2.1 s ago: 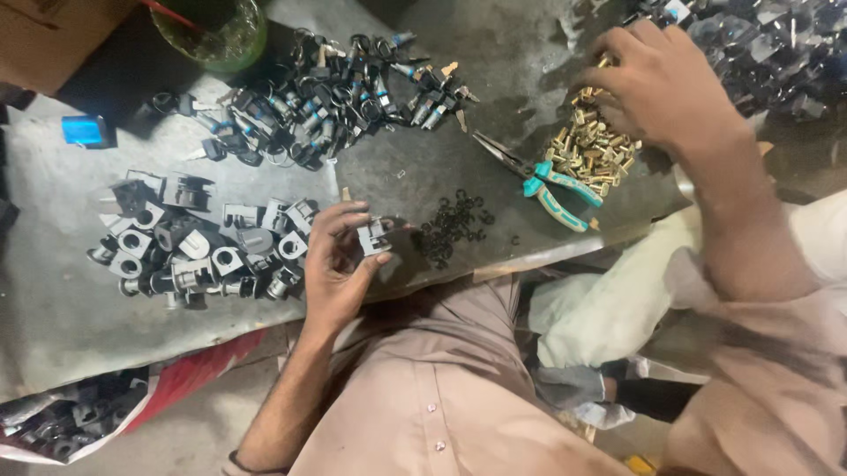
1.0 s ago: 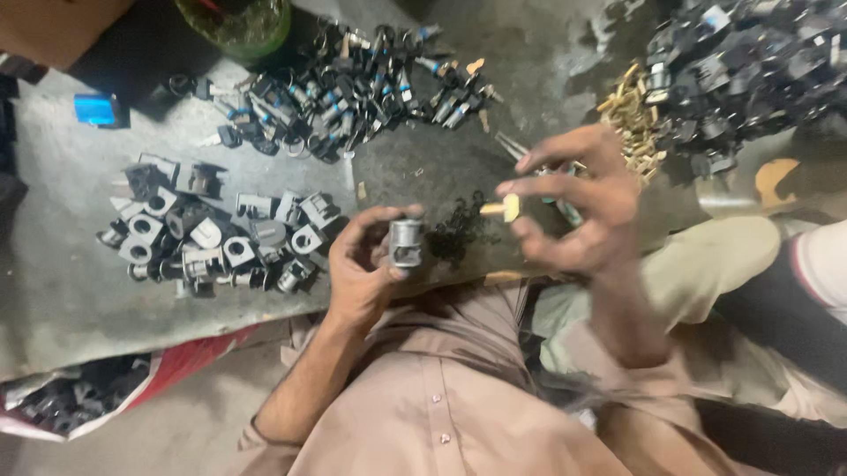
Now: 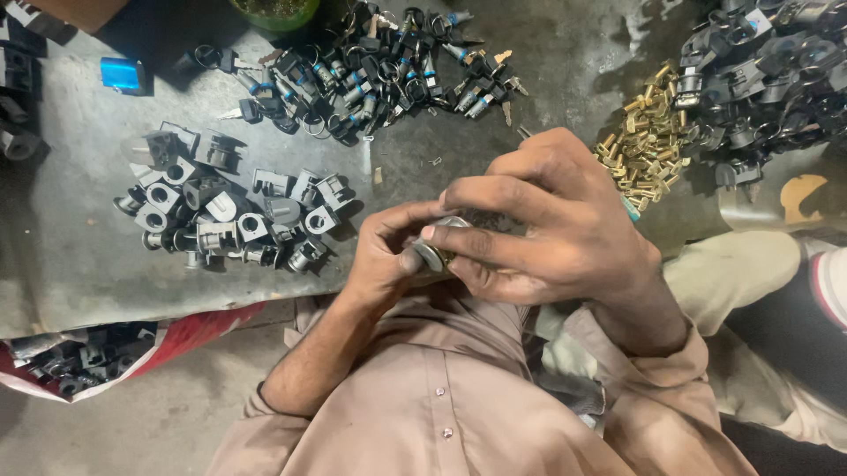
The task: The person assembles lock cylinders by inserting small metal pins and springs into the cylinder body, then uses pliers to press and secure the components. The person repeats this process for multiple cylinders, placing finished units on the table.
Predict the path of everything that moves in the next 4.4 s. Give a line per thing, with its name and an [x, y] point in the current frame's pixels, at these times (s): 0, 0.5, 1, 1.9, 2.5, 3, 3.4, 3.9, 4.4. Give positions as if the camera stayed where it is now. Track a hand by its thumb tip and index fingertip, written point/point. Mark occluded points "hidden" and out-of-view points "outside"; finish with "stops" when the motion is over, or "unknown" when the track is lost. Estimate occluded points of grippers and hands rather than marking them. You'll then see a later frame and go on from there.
grey metal lock housing: [437, 245] [416, 251] [339, 193] [324, 271] [304, 250] [292, 228] [265, 173] [313, 245] [334, 278]
small brass bolt pin: [414, 204] [367, 195] [330, 188] [315, 264] [295, 245] [284, 221] [290, 228] [300, 238] hidden
blue-banded lock core with keys: hidden hidden hidden [401, 100] [376, 111] [349, 128] [323, 210] [360, 263] [371, 299]
left hand: [407, 262]/[446, 210] [375, 270]/[405, 205] [312, 204]/[334, 166] [294, 282]/[324, 238] [272, 258]/[304, 219] [259, 232]/[296, 198] [235, 183]/[271, 141] [284, 260]/[303, 205] [313, 286]/[322, 257]
right hand: [450, 245]/[428, 232] [419, 264]/[412, 225] [412, 157]/[422, 115] [407, 104]/[416, 92] [395, 74]/[386, 74] [364, 138]/[369, 117] [339, 222]/[353, 206] [375, 266]/[399, 260] [381, 273]/[375, 253]

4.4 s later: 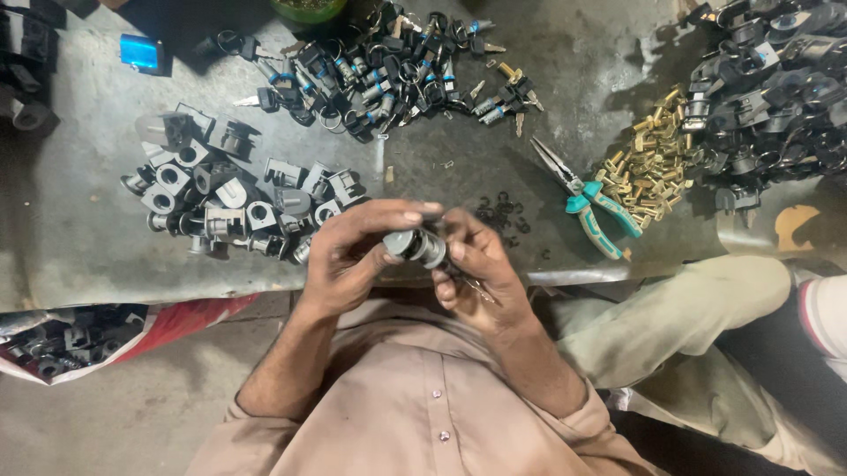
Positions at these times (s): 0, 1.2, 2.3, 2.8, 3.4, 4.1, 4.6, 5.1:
grey metal lock housing: [416, 246] [389, 247] [364, 241] [384, 269] [386, 264] [408, 269] [390, 243] [389, 239]
blue-banded lock core with keys: [450, 267] [386, 282] [355, 267] [372, 298] [373, 293] [392, 305] [371, 281] [372, 279]
small black retaining clip: hidden hidden hidden hidden [531, 228] [499, 287] [416, 243] [410, 238]
left hand: [403, 250]/[414, 222] [344, 229]/[384, 221] [291, 215]/[368, 228] [309, 239]/[392, 256] [307, 229]/[393, 252] [309, 232]/[419, 258] [283, 203]/[405, 232] [278, 206]/[407, 229]
right hand: [456, 245]/[447, 227] [378, 307]/[403, 279] [539, 202]/[543, 187] [545, 233]/[543, 218] [540, 236]/[539, 218] [500, 286]/[517, 271] [427, 259]/[437, 235] [423, 257]/[426, 230]

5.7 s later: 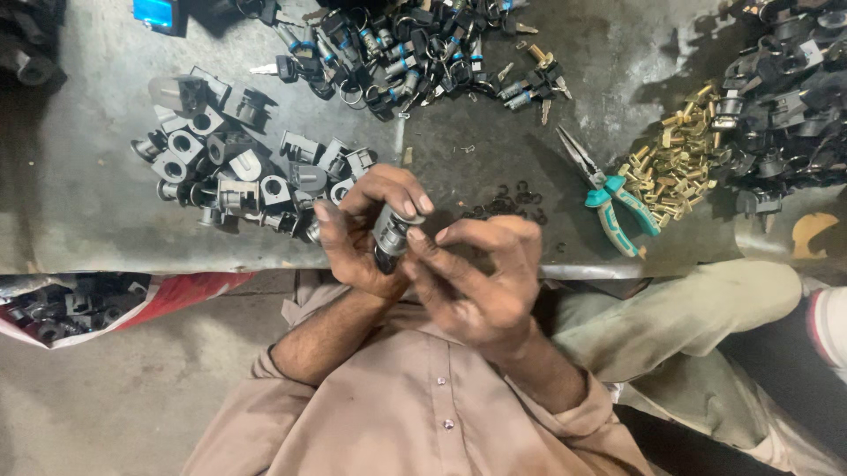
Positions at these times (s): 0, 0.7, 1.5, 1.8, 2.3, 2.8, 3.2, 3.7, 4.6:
grey metal lock housing: [396, 229] [392, 227] [367, 201] [361, 198] [389, 210] [408, 208] [414, 218] [412, 247] [409, 238]
blue-banded lock core with keys: [384, 259] [381, 257] [359, 232] [352, 228] [380, 241] [394, 237] [392, 248] [387, 275] [380, 263]
teal-handled needle-nose pliers: [605, 190] [605, 190] [605, 190] [605, 190] [613, 175] [626, 205] [540, 247] [513, 271] [517, 264]
left hand: [328, 213]/[408, 209] [303, 208]/[406, 214] [276, 180]/[374, 185] [264, 179]/[367, 181] [303, 186]/[398, 195] [318, 178]/[422, 199] [318, 179]/[426, 211] [307, 196]/[438, 243] [300, 184]/[438, 241]
right hand: [404, 264]/[414, 233] [419, 256]/[416, 234] [375, 274]/[387, 213] [517, 204]/[533, 183] [602, 215]/[634, 207] [645, 228]/[609, 206] [549, 284]/[525, 259] [523, 316]/[506, 280] [524, 310]/[515, 266]

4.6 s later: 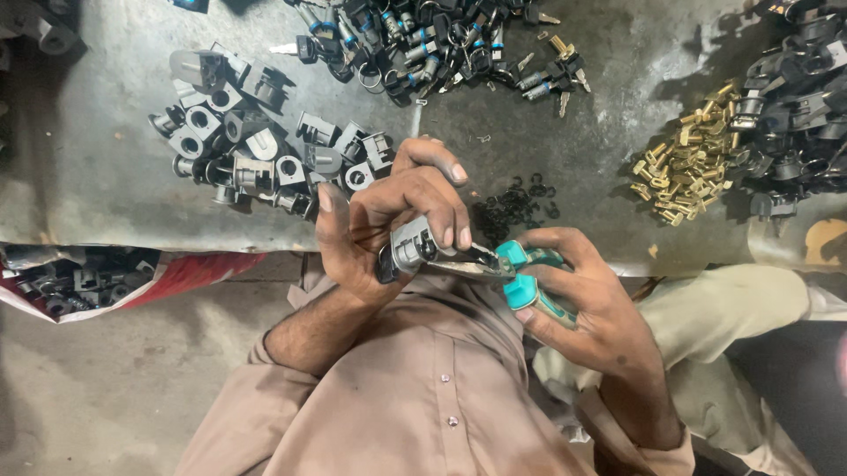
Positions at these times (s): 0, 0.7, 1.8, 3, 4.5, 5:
grey metal lock housing: [414, 245] [453, 259] [463, 165] [519, 186] [493, 125] [494, 145]
small brass bolt pin: hidden hidden [469, 157] [502, 154] [491, 121] [494, 141]
blue-banded lock core with keys: [386, 267] [423, 276] [445, 191] [540, 216] [505, 158] [492, 182]
teal-handled needle-nose pliers: [516, 272] [528, 293] [634, 154] [660, 121] [644, 152] [595, 199]
left hand: [316, 189]/[442, 248] [371, 220]/[474, 262] [398, 125]/[474, 158] [508, 191]/[526, 169] [476, 135]/[491, 100] [468, 144]/[498, 111]
right hand: [521, 317]/[514, 274] [522, 328]/[523, 256] [619, 175]/[659, 148] [559, 222]/[517, 189] [648, 183]/[661, 166] [585, 239]/[588, 213]

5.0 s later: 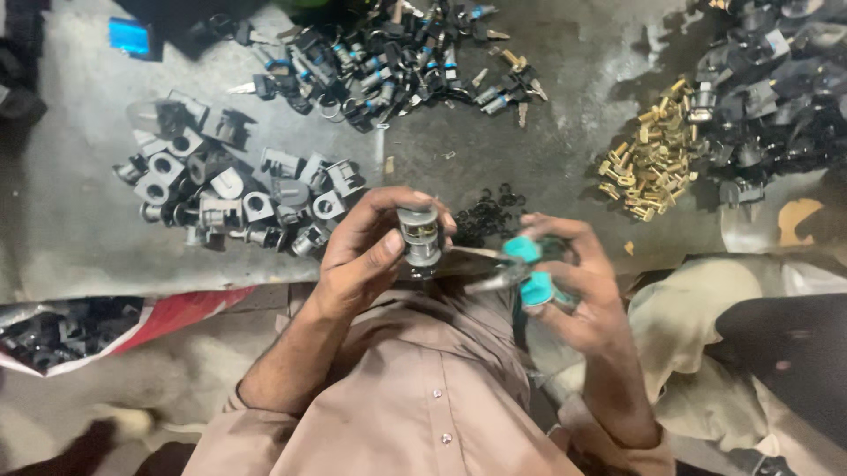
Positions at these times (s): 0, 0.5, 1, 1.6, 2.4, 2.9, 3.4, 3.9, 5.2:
grey metal lock housing: [420, 235] [380, 238] [388, 235] [416, 247] [437, 241] [450, 241] [430, 225] [444, 182] [455, 179]
small brass bolt pin: [420, 231] [380, 235] hidden hidden hidden hidden hidden [444, 177] hidden
blue-banded lock core with keys: [422, 271] [376, 276] [383, 271] [405, 281] hidden hidden hidden hidden [477, 212]
teal-handled needle-nose pliers: [528, 270] [537, 252] [550, 248] [572, 274] [608, 274] [606, 287] [604, 256] [614, 181] [583, 165]
left hand: [393, 240]/[422, 201] [353, 240]/[390, 207] [361, 236]/[401, 210] [393, 241]/[429, 219] [429, 270]/[439, 220] [450, 262]/[457, 217] [427, 234]/[430, 198] [429, 190]/[436, 150] [442, 194]/[450, 158]
right hand: [528, 303]/[528, 277] [545, 268]/[560, 250] [571, 264]/[592, 248] [607, 291]/[616, 275] [641, 304]/[646, 276] [657, 321]/[658, 295] [609, 291]/[636, 271] [602, 207]/[628, 198] [473, 221]/[480, 219]

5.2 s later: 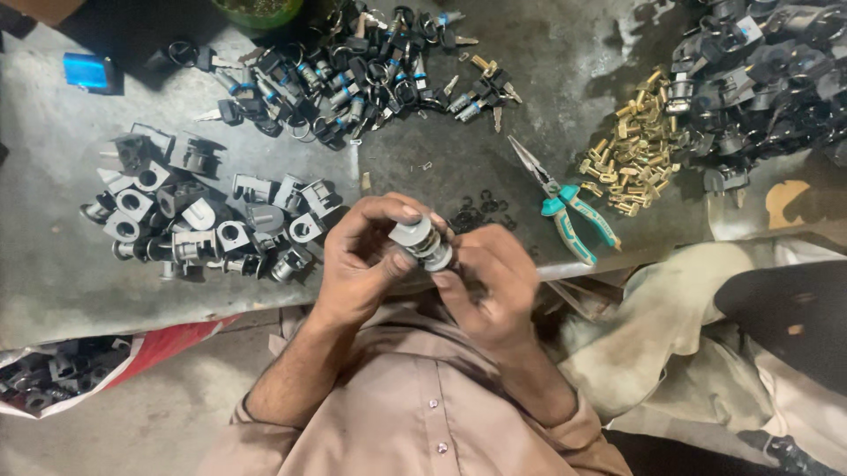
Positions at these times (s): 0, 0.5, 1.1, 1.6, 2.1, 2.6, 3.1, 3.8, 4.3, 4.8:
grey metal lock housing: [421, 242] [412, 256] [402, 273] [407, 276] [368, 259] [371, 280] [380, 295] [384, 335] [409, 348] [403, 351]
small brass bolt pin: hidden hidden hidden hidden [364, 255] [371, 276] [380, 290] hidden hidden hidden
blue-banded lock core with keys: [447, 268] [442, 281] [426, 302] [439, 297] [393, 291] [380, 319] [388, 334] [379, 373] [403, 386] [398, 389]
teal-handled needle-nose pliers: [560, 200] [560, 200] [560, 200] [560, 200] [560, 200] [554, 234] [516, 319] [537, 350] [574, 370] [572, 362]
left hand: [408, 260]/[415, 219] [400, 281]/[400, 241] [387, 292]/[398, 247] [392, 296]/[397, 253] [346, 271]/[360, 232] [341, 291]/[369, 243] [348, 308]/[379, 259] [357, 341]/[390, 294] [390, 356]/[418, 314] [385, 357]/[415, 321]
right hand: [444, 275]/[454, 268] [426, 287]/[440, 279] [434, 301]/[425, 304] [418, 287]/[448, 288] [481, 259]/[502, 251] [566, 264]/[576, 247] [525, 361]/[507, 324] [549, 367]/[562, 348] [592, 369]/[655, 346] [592, 354]/[612, 314]

